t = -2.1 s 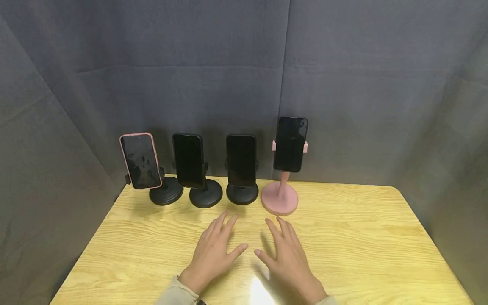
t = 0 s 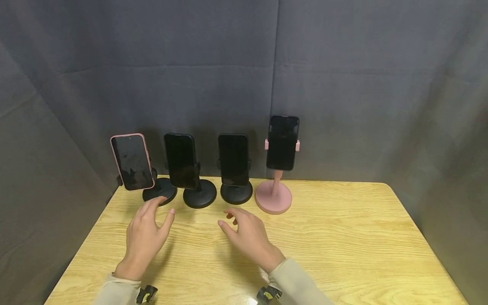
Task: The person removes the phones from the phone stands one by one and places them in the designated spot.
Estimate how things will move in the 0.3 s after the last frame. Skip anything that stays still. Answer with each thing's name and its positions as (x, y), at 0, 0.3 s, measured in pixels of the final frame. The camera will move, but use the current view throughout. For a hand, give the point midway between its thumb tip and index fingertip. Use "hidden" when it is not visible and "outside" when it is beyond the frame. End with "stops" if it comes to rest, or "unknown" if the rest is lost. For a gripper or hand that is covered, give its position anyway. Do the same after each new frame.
left hand: (175, 201) (161, 195)

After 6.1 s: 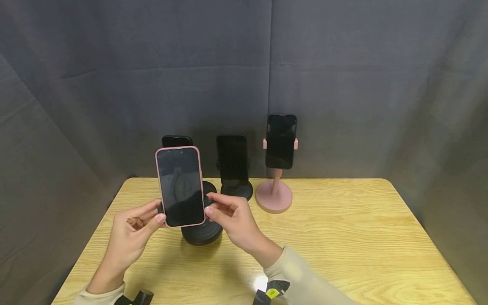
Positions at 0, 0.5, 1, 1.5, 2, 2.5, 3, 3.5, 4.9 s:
phone in pink case: (181, 186) (205, 193) (227, 193) (244, 193) (254, 193) (258, 193) (258, 195) (259, 197) (259, 200)
black phone stand with ridged round base: (201, 230) (217, 234) (232, 233) (246, 232) (253, 230) (256, 231) (256, 231) (257, 233) (256, 236)
left hand: (170, 205) (194, 208) (212, 209) (228, 206) (237, 206) (241, 206) (241, 207) (242, 209) (244, 212)
right hand: (210, 201) (230, 206) (248, 207) (262, 207) (270, 207) (273, 208) (274, 208) (274, 210) (277, 204)

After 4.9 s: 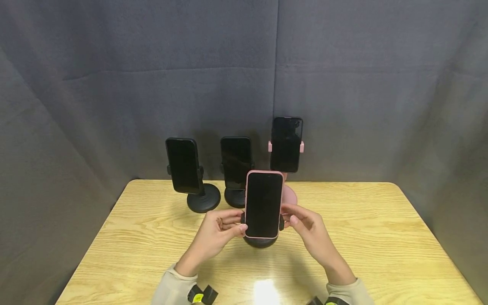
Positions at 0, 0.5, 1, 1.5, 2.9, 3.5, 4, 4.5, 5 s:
right hand: (283, 208) (279, 181) (265, 182) (264, 181) stops

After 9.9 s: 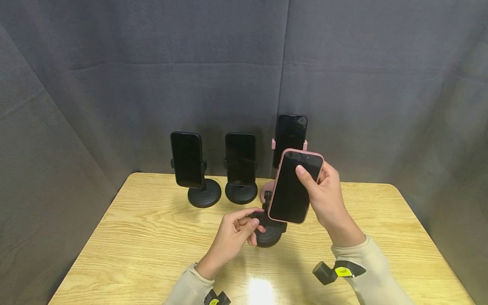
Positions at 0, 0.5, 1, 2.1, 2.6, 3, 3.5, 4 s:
phone in pink case: (295, 186) (296, 187) (295, 190) (302, 203) (309, 209) (314, 213) (321, 222) (331, 228)
black phone stand with ridged round base: (268, 225) (267, 225) (264, 224) (257, 219) (249, 218) (241, 215) (230, 215) (217, 213)
left hand: (262, 211) (262, 211) (260, 210) (249, 204) (239, 203) (228, 201) (212, 200) (195, 197)
right hand: (294, 163) (293, 164) (292, 167) (296, 180) (303, 186) (307, 190) (315, 197) (323, 203)

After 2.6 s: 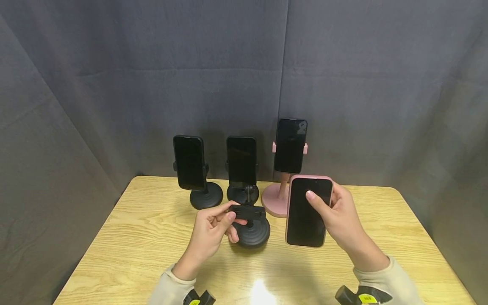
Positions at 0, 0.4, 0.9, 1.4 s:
phone in pink case: (309, 211) (314, 215) (322, 224) (331, 230)
black phone stand with ridged round base: (250, 219) (242, 217) (231, 217) (218, 214)
left hand: (240, 205) (229, 203) (213, 202) (197, 199)
right hand: (303, 188) (307, 192) (315, 199) (323, 205)

